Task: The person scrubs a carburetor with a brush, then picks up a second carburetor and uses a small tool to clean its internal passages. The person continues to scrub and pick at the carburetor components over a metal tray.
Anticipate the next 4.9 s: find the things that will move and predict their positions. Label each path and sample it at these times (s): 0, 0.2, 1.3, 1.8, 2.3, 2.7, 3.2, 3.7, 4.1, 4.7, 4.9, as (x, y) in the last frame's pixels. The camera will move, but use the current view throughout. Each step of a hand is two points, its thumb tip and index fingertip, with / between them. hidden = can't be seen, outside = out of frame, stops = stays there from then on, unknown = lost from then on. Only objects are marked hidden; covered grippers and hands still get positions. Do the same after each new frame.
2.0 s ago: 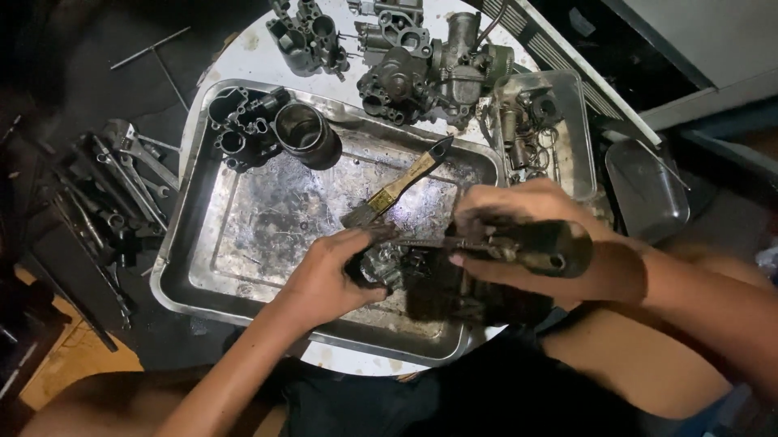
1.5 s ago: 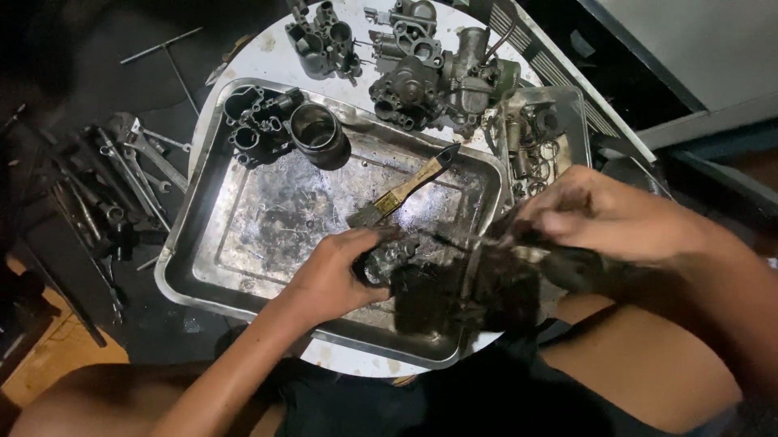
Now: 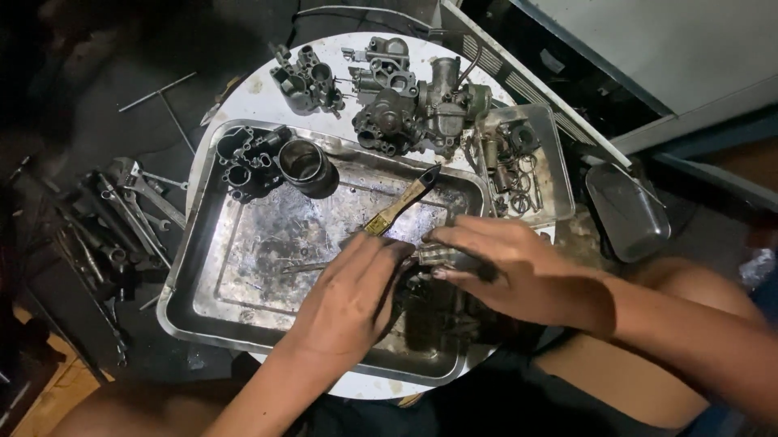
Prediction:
screwdriver with dark handle: (411, 256) (417, 255) (440, 235) (426, 255) (486, 278) (483, 271) (482, 281) (484, 281) (480, 265) (483, 252) (485, 258)
small metal carburetor part: (411, 282) (411, 282) (411, 282) (411, 282) (385, 289) (387, 287) (387, 289) (392, 288) (396, 294) stops
left hand: (399, 268)/(408, 249) (403, 282)/(414, 254) (371, 257)/(386, 241) (380, 265)/(382, 227) (382, 314)/(381, 256) (380, 313)/(376, 264) (383, 315)/(376, 272) (382, 316)/(375, 269) (378, 311)/(378, 258) (345, 320)/(377, 272) (343, 317)/(378, 268)
right hand: (447, 274)/(434, 236) (454, 274)/(449, 231) (464, 260)/(460, 212) (457, 249)/(430, 252) (498, 290)/(477, 276) (487, 278)/(480, 249) (477, 285)/(474, 266) (483, 285)/(484, 257) (485, 275)/(466, 249) (488, 260)/(474, 226) (489, 275)/(477, 242)

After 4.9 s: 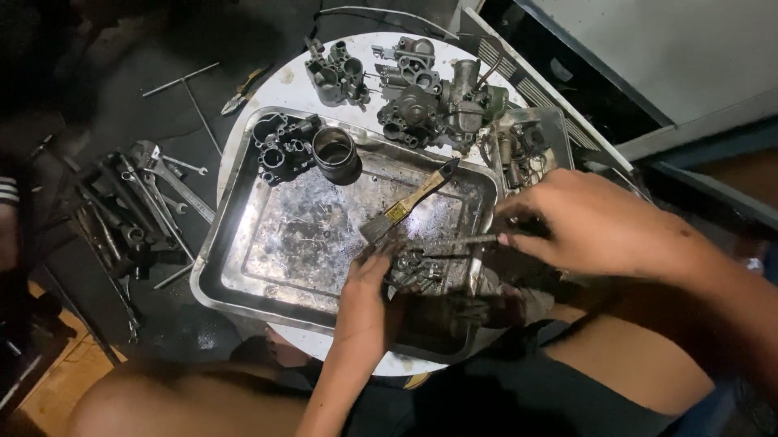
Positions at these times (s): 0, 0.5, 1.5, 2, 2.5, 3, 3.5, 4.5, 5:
screwdriver with dark handle: (498, 238) (499, 246) (471, 269) (480, 267) (482, 265) (481, 248) (472, 267) (488, 261) (504, 247)
left hand: (357, 297)/(391, 253) (398, 293)/(396, 251) (377, 291)/(393, 258) (387, 275)/(394, 256) (361, 305)/(396, 251) (371, 301)/(397, 255) (380, 293)/(397, 250) (398, 291)/(393, 248) (399, 293)/(397, 254)
right hand: (503, 252)/(492, 224) (505, 253)/(514, 262) (489, 308)/(496, 310) (520, 287)/(487, 259) (466, 271)/(535, 313) (541, 255)/(551, 275) (495, 282)/(515, 304) (504, 293)/(468, 238) (511, 273)/(500, 259)

